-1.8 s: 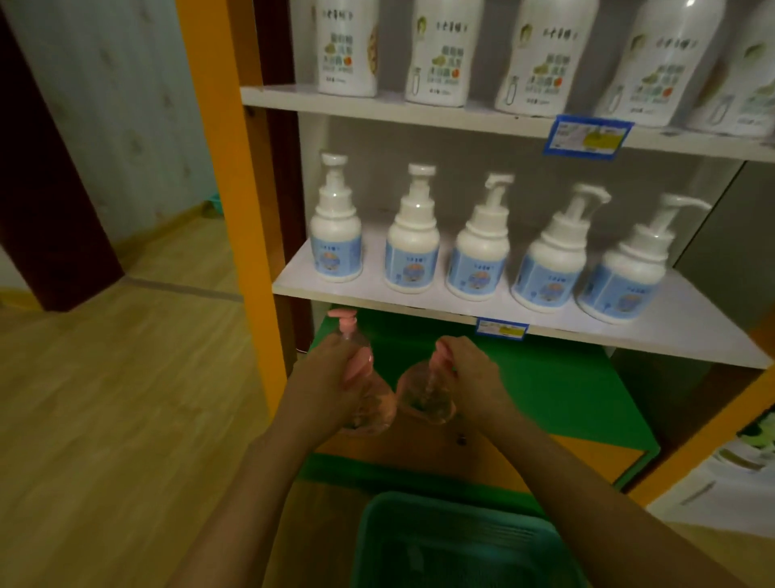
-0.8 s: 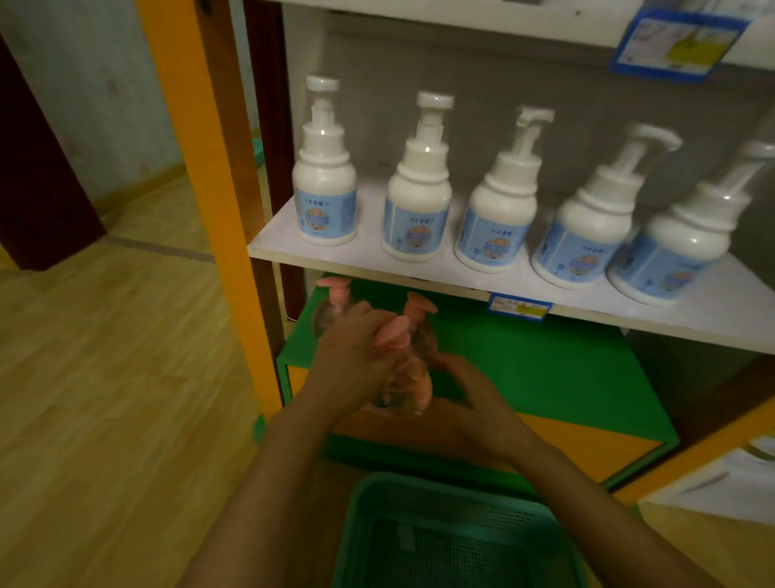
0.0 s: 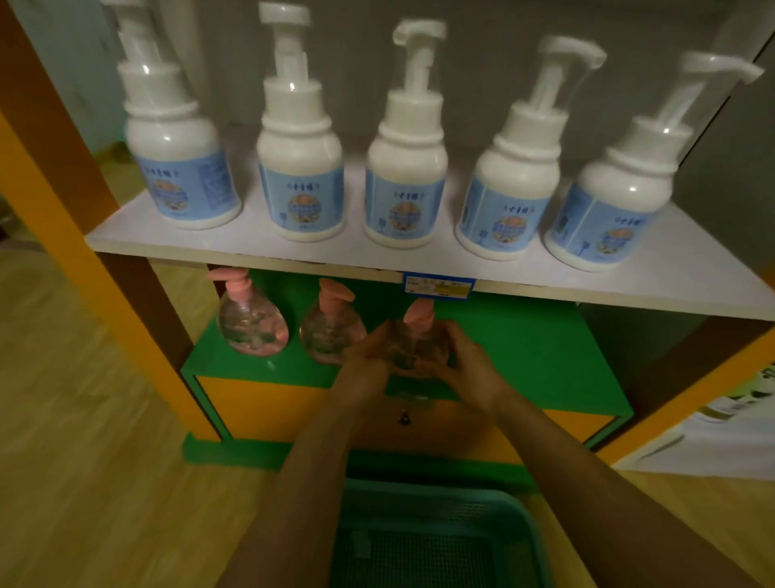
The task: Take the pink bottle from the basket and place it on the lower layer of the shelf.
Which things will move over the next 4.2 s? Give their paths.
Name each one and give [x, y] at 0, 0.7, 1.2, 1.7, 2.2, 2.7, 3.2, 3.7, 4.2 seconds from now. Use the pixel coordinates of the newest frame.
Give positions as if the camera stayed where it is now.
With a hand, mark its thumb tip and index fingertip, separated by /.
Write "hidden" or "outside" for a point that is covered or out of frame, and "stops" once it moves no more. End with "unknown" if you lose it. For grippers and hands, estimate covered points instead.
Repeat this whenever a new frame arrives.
clear pink pump bottle: hidden hidden outside outside outside [514, 422] [498, 358] [491, 349] [490, 346]
clear pink pump bottle: hidden hidden outside outside outside [410, 491] [417, 434] [433, 436] [528, 476]
left hand: [394, 351]/[408, 328] [382, 413]/[398, 366] outside outside outside/[452, 564] [430, 445]/[432, 423] [430, 395]/[434, 381] [442, 394]/[450, 375] [547, 424]/[556, 397]
right hand: [416, 366]/[425, 328] [470, 419]/[475, 375] outside outside outside/[520, 582] [547, 392]/[527, 371] [518, 330]/[502, 330] [518, 341]/[499, 307] [511, 494]/[505, 425]

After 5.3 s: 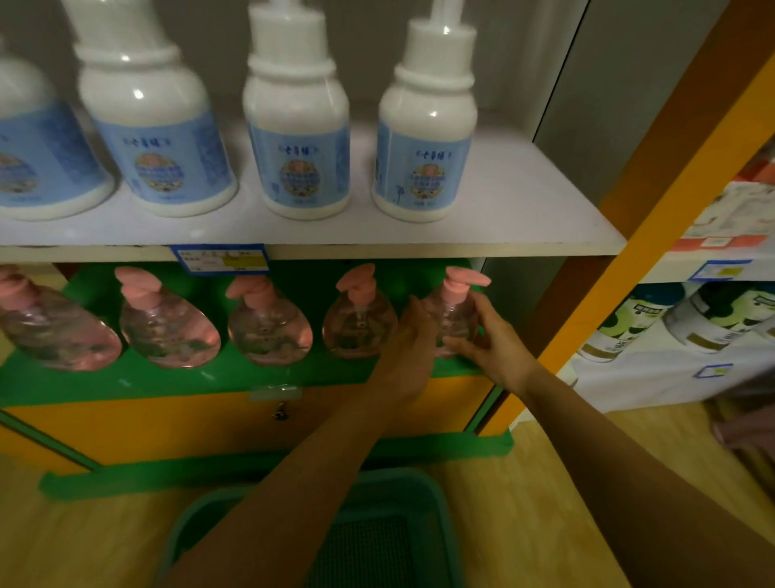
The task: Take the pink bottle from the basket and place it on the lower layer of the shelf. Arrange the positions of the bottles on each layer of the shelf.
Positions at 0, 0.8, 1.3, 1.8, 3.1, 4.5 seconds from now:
clear pink pump bottle: [449, 316] [434, 300] [434, 300] hidden hidden hidden
left hand: [426, 303]/[421, 298] [237, 327]/[275, 303] unknown
right hand: [443, 342]/[449, 289] [363, 294]/[344, 284] unknown

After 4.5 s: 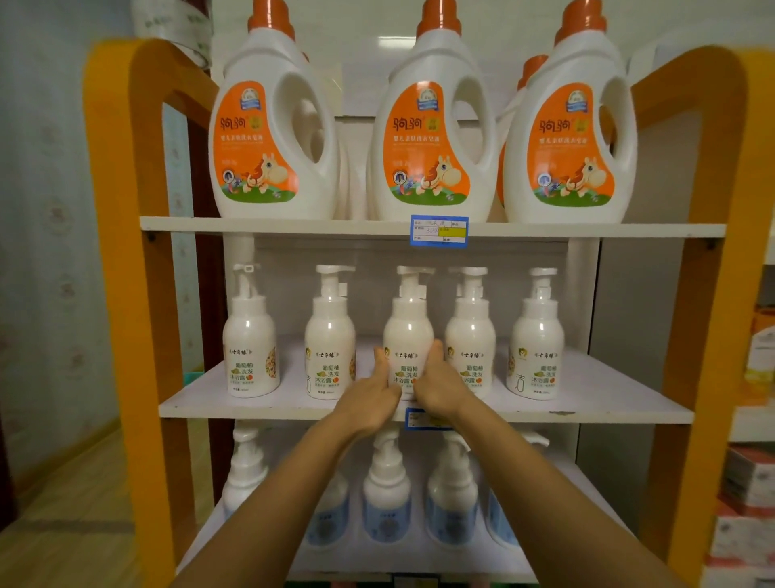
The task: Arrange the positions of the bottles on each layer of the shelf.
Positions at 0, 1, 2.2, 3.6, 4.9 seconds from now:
white pump bottle with fruit print: [470, 341] [469, 341] [487, 343] stops
white pump bottle with fruit print: [535, 343] [535, 343] [535, 343] [565, 344] [565, 346]
left hand: [397, 378]/[384, 339] [455, 381]/[451, 349] [478, 384]/[457, 343] [576, 406]/[547, 353] [332, 529]/[347, 512]
right hand: [414, 380]/[424, 351] [489, 388]/[476, 349] [504, 389]/[492, 353] [576, 384]/[573, 355] [436, 494]/[427, 481]

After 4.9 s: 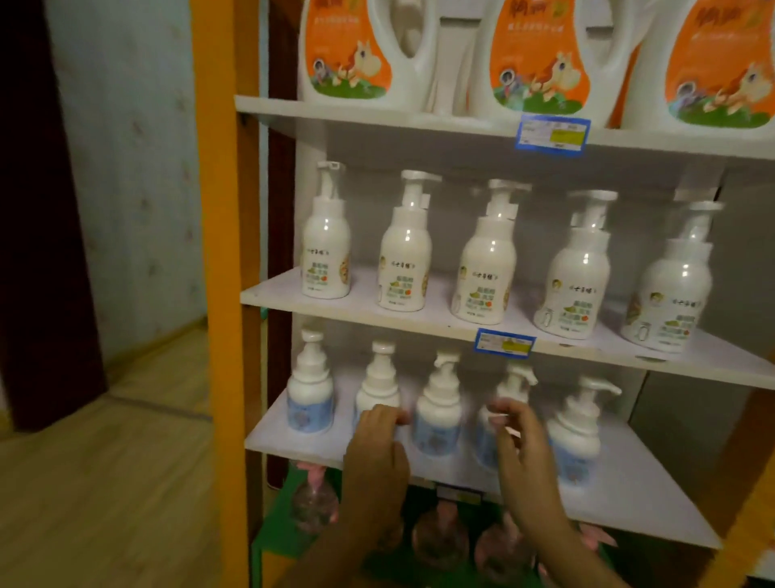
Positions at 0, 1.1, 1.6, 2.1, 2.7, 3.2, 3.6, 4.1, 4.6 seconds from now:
white pump bottle with blue label: [378, 390] [381, 406] [394, 414] stops
white pump bottle with blue label: [438, 412] [438, 412] [438, 412] [441, 412] [455, 417] stops
white pump bottle with blue label: [501, 424] [501, 424] [501, 424] [501, 424] [501, 424] [501, 424] [512, 430] stops
left hand: [392, 427]/[407, 416] [370, 427]/[359, 390] [382, 454]/[364, 403] [426, 440]/[427, 407] [434, 455]/[428, 410] [440, 459]/[429, 411] [512, 477]/[511, 428] [499, 475]/[496, 425] [508, 483]/[499, 430]
right hand: [498, 415]/[490, 401] [387, 437]/[398, 402] [442, 451]/[433, 427] [450, 451]/[453, 406] [457, 454]/[461, 409] [475, 456]/[467, 429] [529, 456]/[549, 404] [526, 470]/[520, 435] [538, 472]/[523, 440]

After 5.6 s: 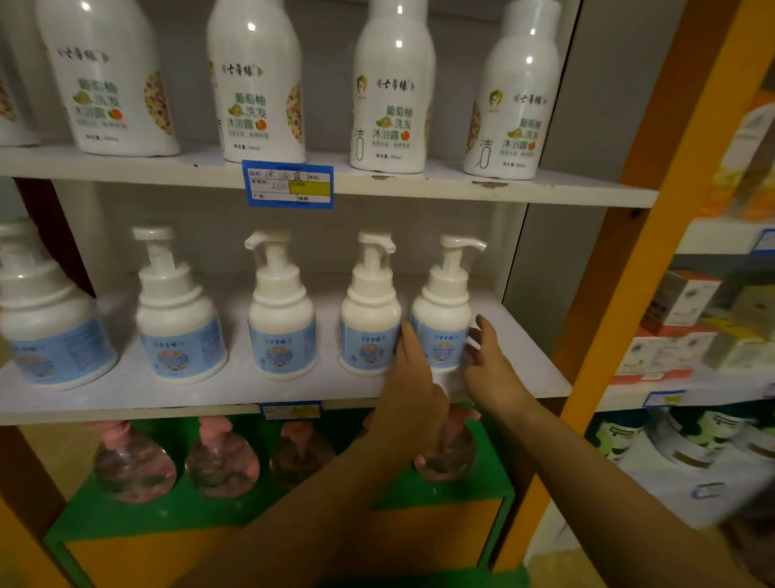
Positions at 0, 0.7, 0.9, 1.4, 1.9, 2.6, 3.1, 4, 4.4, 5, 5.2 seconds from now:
clear pink pump bottle: [299, 456] [299, 456] [299, 456] [299, 456] [299, 456] [299, 456] [299, 456] [313, 458] stops
clear pink pump bottle: [371, 424] [371, 424] [371, 424] [371, 424] [371, 424] [371, 424] [371, 424] [371, 424] [371, 424] [387, 448] [389, 450]
white pump bottle with blue label: [441, 316] [458, 318] [460, 317] stops
left hand: [439, 377]/[413, 317] [459, 378]/[427, 321] [459, 380]/[430, 320] [445, 391]/[429, 339] [184, 549]/[215, 498] [203, 496]/[185, 441] [214, 499]/[188, 439] [294, 483]/[282, 434] [300, 495]/[284, 434] [376, 487]/[363, 423] [377, 490]/[365, 425]
right hand: [452, 362]/[473, 314] [456, 360]/[475, 307] [463, 359]/[479, 307] [453, 395]/[461, 358] [305, 520]/[302, 469] [222, 488]/[231, 443] [236, 493]/[249, 434] [306, 476]/[325, 428] [331, 483]/[338, 428] [391, 479]/[411, 422] [396, 479]/[410, 422]

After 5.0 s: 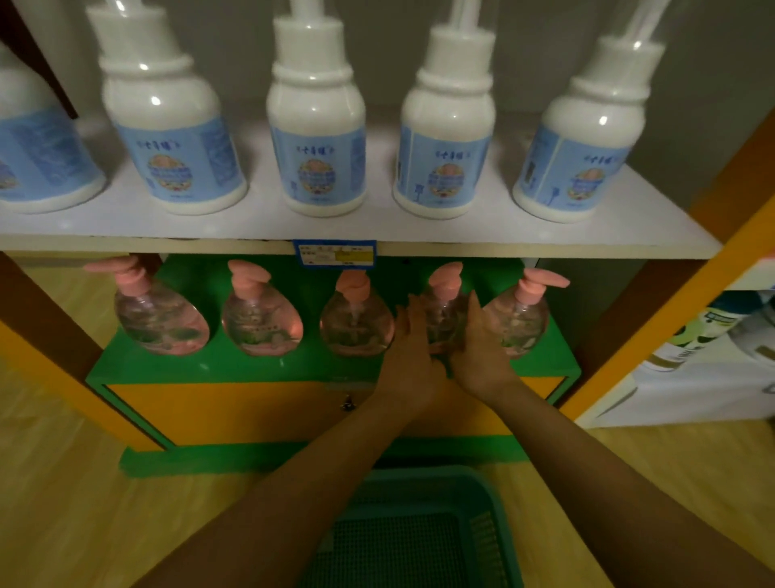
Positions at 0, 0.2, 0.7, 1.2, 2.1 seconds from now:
left hand: [430, 354]/[416, 286] [430, 357]/[417, 288] [429, 368]/[418, 295] [521, 351]/[502, 291] [505, 359]/[509, 303]
right hand: [445, 348]/[472, 289] [451, 348]/[470, 290] [486, 341]/[477, 304] [508, 353]/[546, 303] [531, 349]/[550, 292]

